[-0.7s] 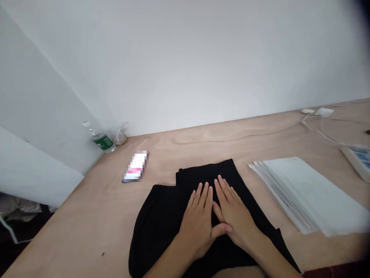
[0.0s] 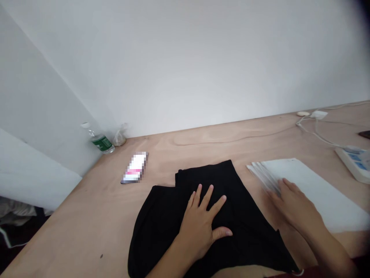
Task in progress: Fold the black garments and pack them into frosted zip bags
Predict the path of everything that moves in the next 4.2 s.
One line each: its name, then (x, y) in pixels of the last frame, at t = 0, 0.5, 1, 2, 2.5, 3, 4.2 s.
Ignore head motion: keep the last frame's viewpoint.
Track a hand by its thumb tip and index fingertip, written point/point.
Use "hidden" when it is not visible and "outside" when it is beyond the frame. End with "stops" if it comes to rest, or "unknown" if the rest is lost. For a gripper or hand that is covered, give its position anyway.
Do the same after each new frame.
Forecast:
black garment: (216, 201) (208, 210) (208, 210) (217, 217) (206, 201) (212, 187) hidden
frosted zip bag: (315, 193) (205, 179) (194, 172) (183, 174) (184, 174) (205, 182) (217, 194)
left hand: (232, 236)/(226, 197) (203, 210)/(204, 195) (179, 203)/(187, 190) (178, 202)/(185, 185) (184, 207)/(196, 188) (198, 218)/(212, 203) (198, 215)/(201, 221)
right hand: (273, 191)/(279, 182) (219, 211)/(201, 194) (220, 196)/(224, 187) (231, 219)/(222, 201) (206, 194)/(209, 187) (210, 186)/(208, 176) (197, 190)/(205, 174)

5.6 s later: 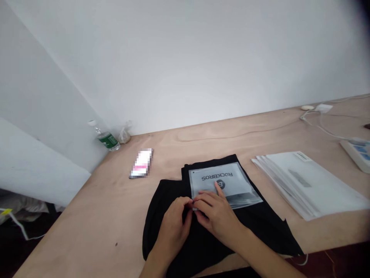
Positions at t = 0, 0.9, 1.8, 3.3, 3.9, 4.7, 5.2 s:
black garment: (205, 243) (205, 243) (205, 243) (205, 243) (215, 208) (219, 205) (218, 210)
frosted zip bag: (224, 186) (224, 190) (218, 190) (230, 133) (233, 137) stops
left hand: (188, 210)/(193, 204) (191, 214)/(197, 214) (222, 194)/(216, 173) (220, 200)/(216, 182) (193, 170)/(195, 166) (187, 166)/(185, 166) (186, 192)/(190, 192)
right hand: (200, 210)/(192, 209) (264, 207)/(258, 202) (218, 192)/(216, 173) (237, 137)/(238, 136) (230, 155)/(229, 151) (239, 156)/(238, 156) (249, 178)/(243, 173)

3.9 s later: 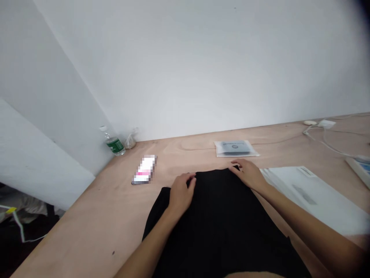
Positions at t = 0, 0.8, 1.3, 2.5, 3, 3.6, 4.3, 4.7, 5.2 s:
black garment: (217, 220) (225, 216) (223, 221) hidden (216, 216) (214, 201) (208, 203) (209, 203) (214, 198)
left hand: (196, 179)/(197, 175) (190, 174)/(187, 175) (188, 201)/(192, 201) unknown
right hand: (233, 166)/(232, 162) (242, 168)/(241, 168) (252, 190)/(246, 185) unknown

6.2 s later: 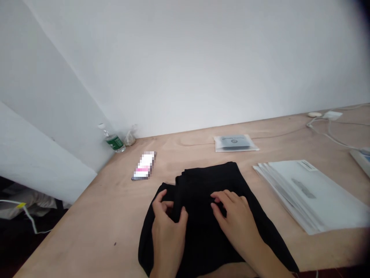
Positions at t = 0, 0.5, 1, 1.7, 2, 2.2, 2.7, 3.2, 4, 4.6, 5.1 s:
black garment: (205, 197) (211, 193) (217, 192) (218, 195) (218, 194) (223, 197) (222, 198) (211, 202) (215, 198) (222, 193) (224, 183)
frosted zip bag: (316, 193) (316, 193) (316, 193) (316, 193) (316, 193) (316, 193) (319, 190) (212, 172) (201, 166) (197, 163) (202, 167)
left hand: (182, 205)/(165, 190) (209, 227)/(218, 211) (216, 221)/(229, 220) (230, 215)/(220, 182) (230, 223)/(220, 186) (232, 227)/(220, 186) (230, 223)/(219, 184) (200, 192)/(205, 183) (188, 188)/(196, 173) (191, 189)/(198, 173) (199, 199)/(211, 177)
right hand: (217, 203)/(212, 199) (225, 197)/(226, 186) (232, 198)/(228, 184) (218, 200)/(216, 181) (219, 199)/(216, 182) (249, 187)/(248, 171) (278, 186)/(278, 172) (222, 199)/(210, 186) (217, 195)/(223, 177) (227, 189)/(228, 179) (220, 180)/(218, 175)

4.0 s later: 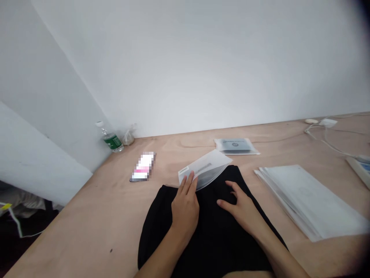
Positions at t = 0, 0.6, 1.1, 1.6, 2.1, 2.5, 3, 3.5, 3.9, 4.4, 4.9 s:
black garment: (219, 202) (227, 197) (228, 187) (218, 185) (226, 187) (223, 186) (227, 207) hidden hidden hidden hidden
frosted zip bag: (205, 169) (201, 166) (205, 170) (209, 174) (221, 181) (225, 182) (227, 198) (226, 203) (229, 201) (228, 206) (223, 207)
left hand: (190, 191)/(199, 176) (194, 193)/(202, 176) (203, 203)/(216, 181) (207, 206)/(225, 187) (207, 211)/(225, 189) (213, 212)/(232, 197) (216, 220)/(222, 216) (214, 224)/(219, 228) (210, 232)/(216, 233) (193, 233)/(201, 235) (188, 233)/(193, 236)
right hand: (220, 199)/(226, 181) (232, 194)/(231, 184) (224, 184)/(222, 179) (213, 189)/(214, 183) (220, 189)/(224, 184) (235, 183)/(235, 178) (240, 214)/(239, 209) (218, 203)/(216, 185) (207, 215)/(210, 187) (206, 230)/(207, 198) (234, 232)/(226, 234)

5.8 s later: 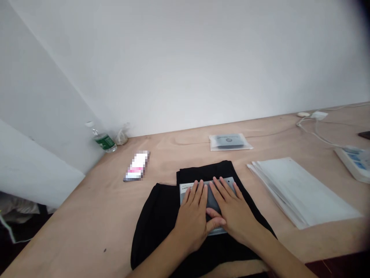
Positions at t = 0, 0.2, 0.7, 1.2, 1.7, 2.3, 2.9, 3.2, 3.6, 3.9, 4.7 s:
black garment: (211, 249) (211, 249) (211, 249) (211, 249) (211, 249) (211, 249) (207, 218) (209, 215) (211, 215) (211, 218) (206, 218)
frosted zip bag: (212, 203) (211, 201) (211, 202) (209, 210) (229, 162) (231, 138) stops
left hand: (222, 219)/(210, 187) (220, 221)/(209, 187) (219, 221)/(208, 187) (200, 190)/(200, 181) (178, 174)/(184, 173) (184, 180)/(186, 175) (182, 169)/(179, 165) (182, 168)/(180, 164) (180, 190)/(180, 190) (179, 198)/(183, 200) outside/(174, 268)
right hand: (208, 208)/(209, 184) (208, 210)/(210, 184) (207, 209)/(210, 184) (216, 236)/(208, 211) (245, 138)/(244, 138) (232, 147)/(234, 144) (226, 163)/(225, 159) (229, 163)/(227, 162) (243, 176)/(242, 178) (242, 183)/(237, 177) (274, 260)/(260, 241)

